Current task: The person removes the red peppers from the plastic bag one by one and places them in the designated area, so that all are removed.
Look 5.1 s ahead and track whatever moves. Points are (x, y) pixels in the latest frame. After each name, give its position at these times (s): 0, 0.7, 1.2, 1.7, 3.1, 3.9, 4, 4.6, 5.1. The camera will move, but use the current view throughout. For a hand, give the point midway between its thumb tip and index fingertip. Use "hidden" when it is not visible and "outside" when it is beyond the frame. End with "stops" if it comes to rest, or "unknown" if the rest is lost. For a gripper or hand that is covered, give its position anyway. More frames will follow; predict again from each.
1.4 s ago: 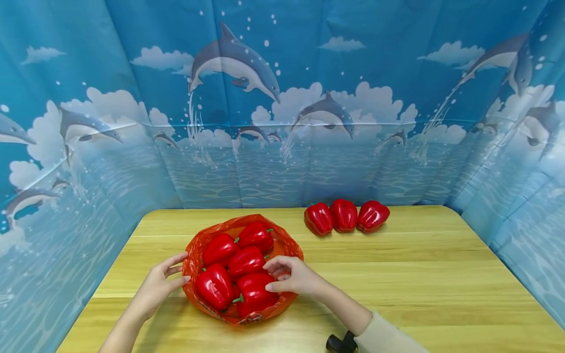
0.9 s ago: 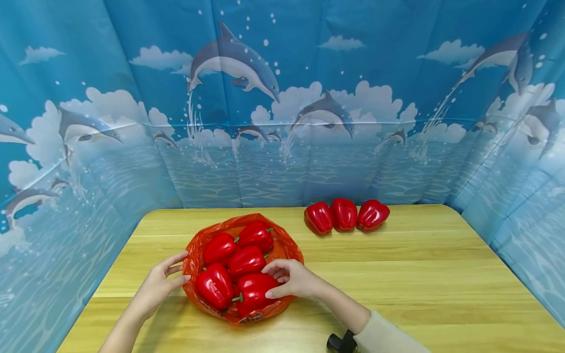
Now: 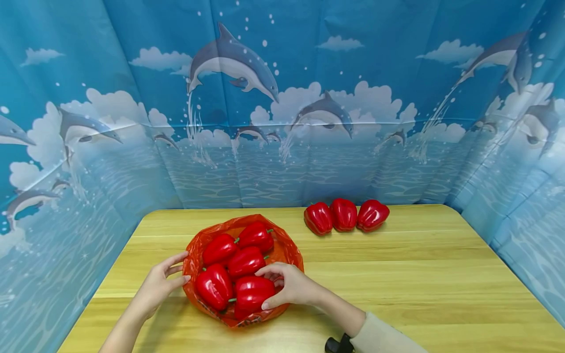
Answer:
red bell pepper: (254, 294) (255, 292) (257, 286) (262, 279) (316, 250) (333, 249) (334, 250) (333, 249) (330, 246)
right hand: (268, 288) (268, 287) (271, 279) (275, 272) (331, 247) (347, 246) (347, 246) (346, 245) (343, 243)

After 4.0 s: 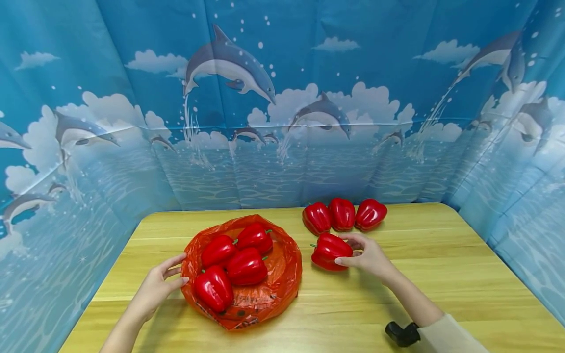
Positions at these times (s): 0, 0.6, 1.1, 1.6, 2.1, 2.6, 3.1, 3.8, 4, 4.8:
right hand: (346, 246) (345, 245) (342, 243) (342, 242) (346, 234) (332, 231) (301, 238) (268, 251) (264, 252) (260, 261)

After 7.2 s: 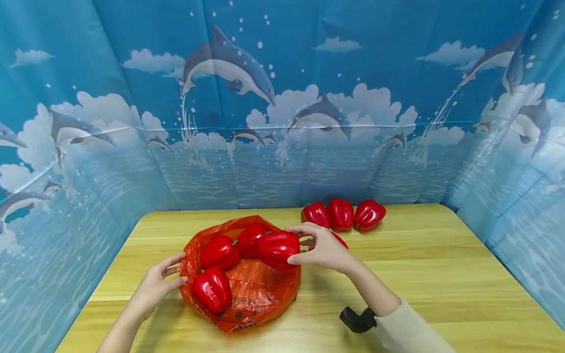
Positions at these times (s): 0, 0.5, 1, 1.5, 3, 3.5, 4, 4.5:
red bell pepper: (278, 249) (306, 243) (328, 240) (352, 240) (372, 245) (367, 245) (362, 244) (362, 243)
right hand: (296, 244) (324, 239) (348, 235) (371, 235) (390, 239) (383, 239) (379, 237) (378, 235)

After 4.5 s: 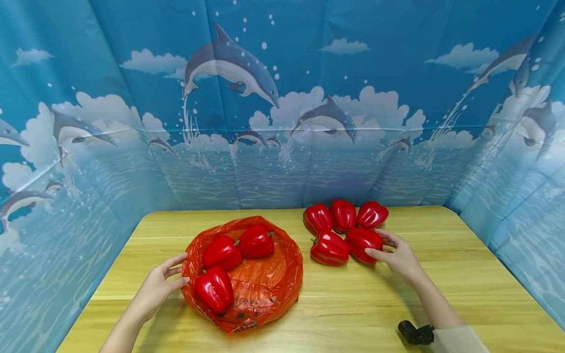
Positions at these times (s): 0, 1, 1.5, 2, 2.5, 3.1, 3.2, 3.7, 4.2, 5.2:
right hand: (380, 238) (351, 213) (312, 212) (283, 218) (267, 223) (266, 231) (265, 233) (266, 238) (265, 242) (265, 244)

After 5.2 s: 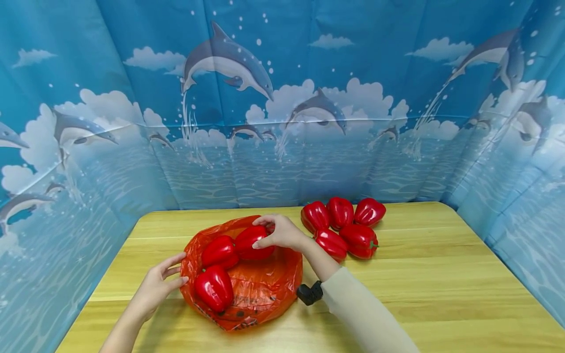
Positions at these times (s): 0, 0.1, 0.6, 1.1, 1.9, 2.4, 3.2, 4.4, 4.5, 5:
red bell pepper: (254, 243) (255, 243) (261, 242) (274, 242) (308, 237) (339, 231) (382, 226) (397, 235) (396, 235) (390, 234)
right hand: (262, 234) (263, 234) (272, 234) (287, 234) (323, 229) (355, 222) (398, 219) (412, 226) (411, 227) (405, 225)

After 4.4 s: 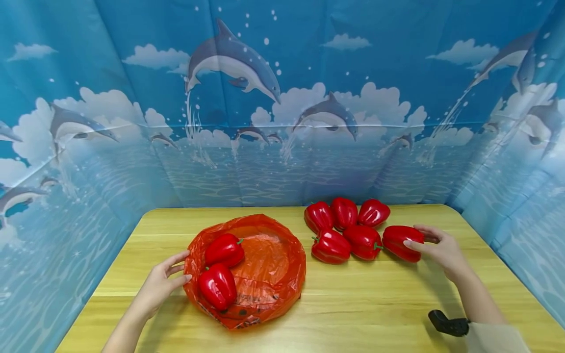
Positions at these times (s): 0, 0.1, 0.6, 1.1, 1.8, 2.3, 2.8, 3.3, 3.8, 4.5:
right hand: (418, 233) (417, 233) (411, 232) (409, 230) (407, 221) (362, 234) (313, 250) (273, 268) (248, 277) (228, 275)

